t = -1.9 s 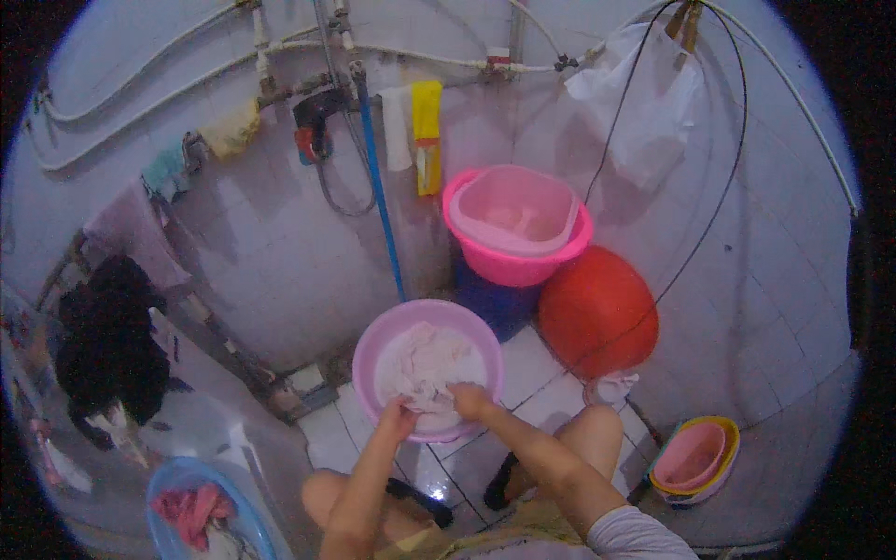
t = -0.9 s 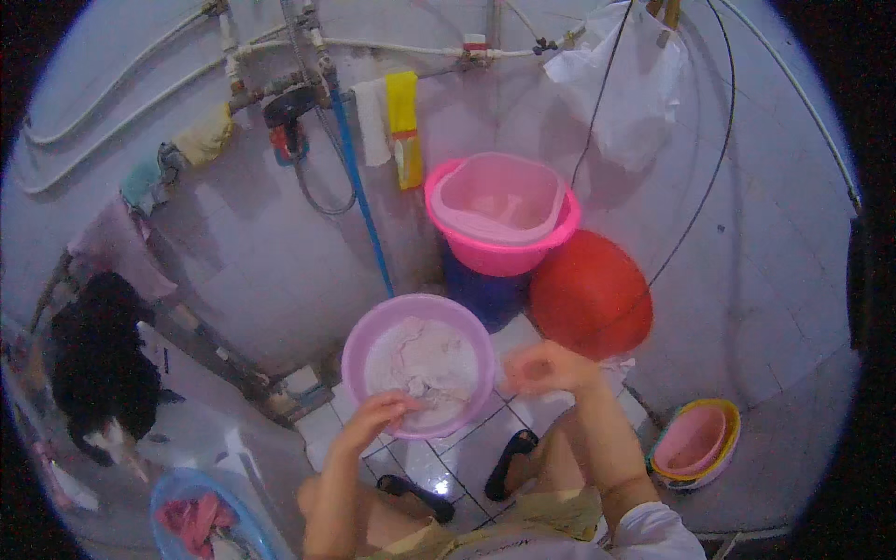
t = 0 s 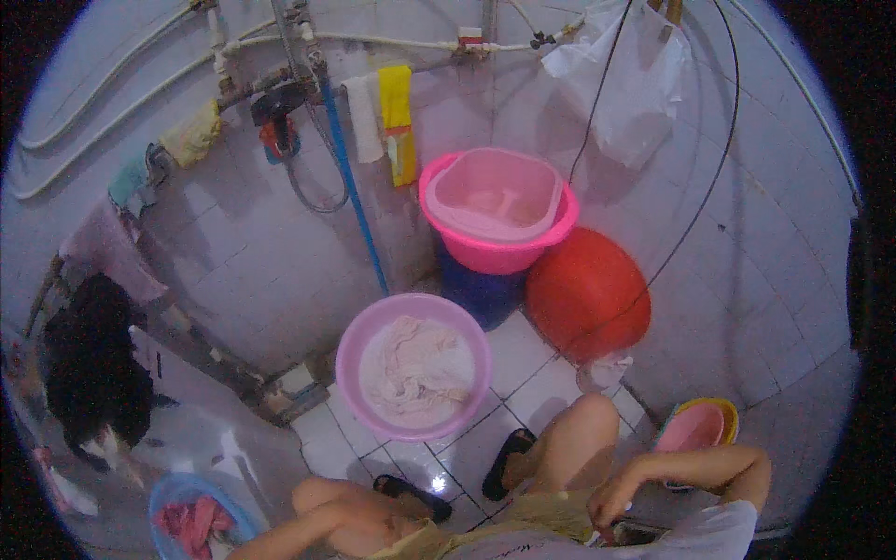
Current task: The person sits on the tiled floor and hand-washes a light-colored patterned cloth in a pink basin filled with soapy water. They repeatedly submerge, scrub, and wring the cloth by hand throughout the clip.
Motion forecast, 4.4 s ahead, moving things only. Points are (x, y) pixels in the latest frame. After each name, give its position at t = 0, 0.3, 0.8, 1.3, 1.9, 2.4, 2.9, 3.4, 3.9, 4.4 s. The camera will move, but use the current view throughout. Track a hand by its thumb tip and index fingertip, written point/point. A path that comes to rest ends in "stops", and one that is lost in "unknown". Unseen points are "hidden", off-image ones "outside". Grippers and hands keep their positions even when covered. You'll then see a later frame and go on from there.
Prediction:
left hand: (402, 537)/(400, 537) (406, 487)/(415, 489) (400, 408)/(409, 398) (402, 432)/(414, 420) (409, 432)/(421, 421) (419, 429)/(430, 419) (430, 435)/(441, 423) (402, 422)/(407, 409) (404, 386)/(412, 392) (386, 394)/(392, 391)
right hand: (600, 530)/(602, 535) (562, 461)/(556, 462) (500, 385)/(484, 383) (514, 420)/(495, 419) (488, 429)/(475, 429) (507, 448)/(498, 450) (509, 438)/(497, 442) (476, 423)/(467, 420) (424, 395)/(431, 375) (415, 417)/(412, 397)

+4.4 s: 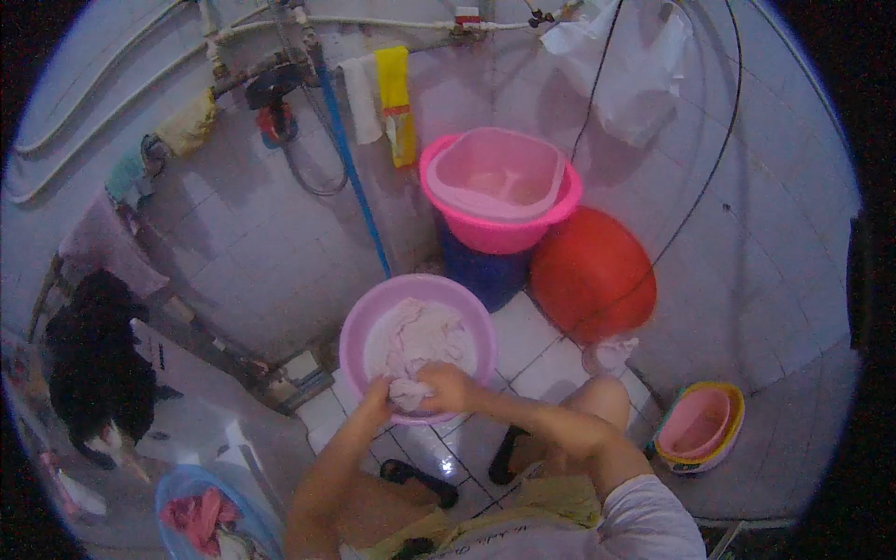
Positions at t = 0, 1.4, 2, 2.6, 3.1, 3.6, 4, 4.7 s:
left hand: (394, 379)/(400, 376) (406, 380)/(389, 370) (410, 381)/(396, 368) (421, 383)/(396, 368) (393, 357)/(415, 355) (412, 362)/(410, 356) (405, 354)/(414, 352) (416, 376)/(399, 368)
right hand: (423, 402)/(420, 382) (462, 378)/(457, 369) (462, 377)/(456, 363) (460, 380)/(451, 360) (406, 379)/(403, 360) (443, 359)/(442, 342) (433, 385)/(420, 368) (455, 380)/(443, 368)

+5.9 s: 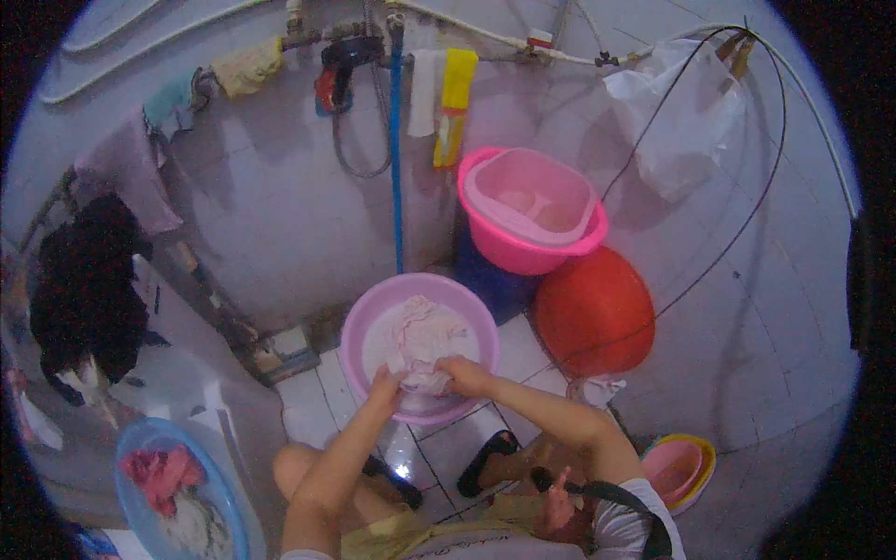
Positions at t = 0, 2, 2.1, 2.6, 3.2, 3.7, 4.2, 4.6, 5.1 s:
left hand: (407, 374)/(391, 364) (407, 361)/(410, 353) (412, 363)/(411, 352) (404, 358)/(412, 361) stops
right hand: (450, 385)/(439, 372) (438, 352)/(444, 336) (447, 359)/(457, 345) (431, 366)/(433, 347) (447, 375)/(449, 356) (443, 378)/(441, 361) (445, 375)/(443, 358) (443, 375)/(443, 358) (439, 379)/(439, 361)

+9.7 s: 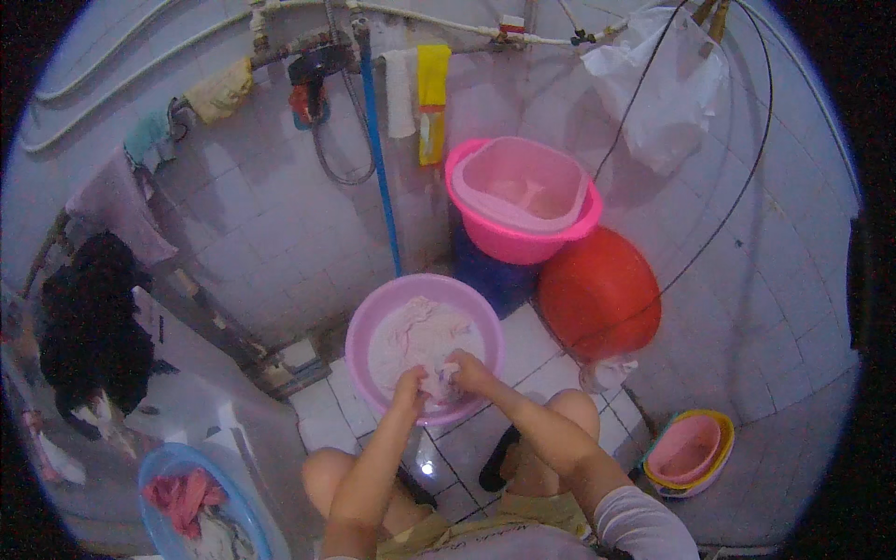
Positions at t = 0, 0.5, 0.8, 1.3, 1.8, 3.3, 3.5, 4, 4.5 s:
left hand: (424, 372)/(425, 367) (415, 354)/(424, 356) (404, 354)/(416, 347) (426, 363)/(420, 352) (431, 371)/(421, 358) (431, 374)/(423, 362) (434, 372)/(423, 361) stops
right hand: (454, 375)/(450, 360) (442, 352)/(439, 341) (397, 374)/(402, 357) (444, 350)/(454, 341) (452, 377)/(453, 358) stops

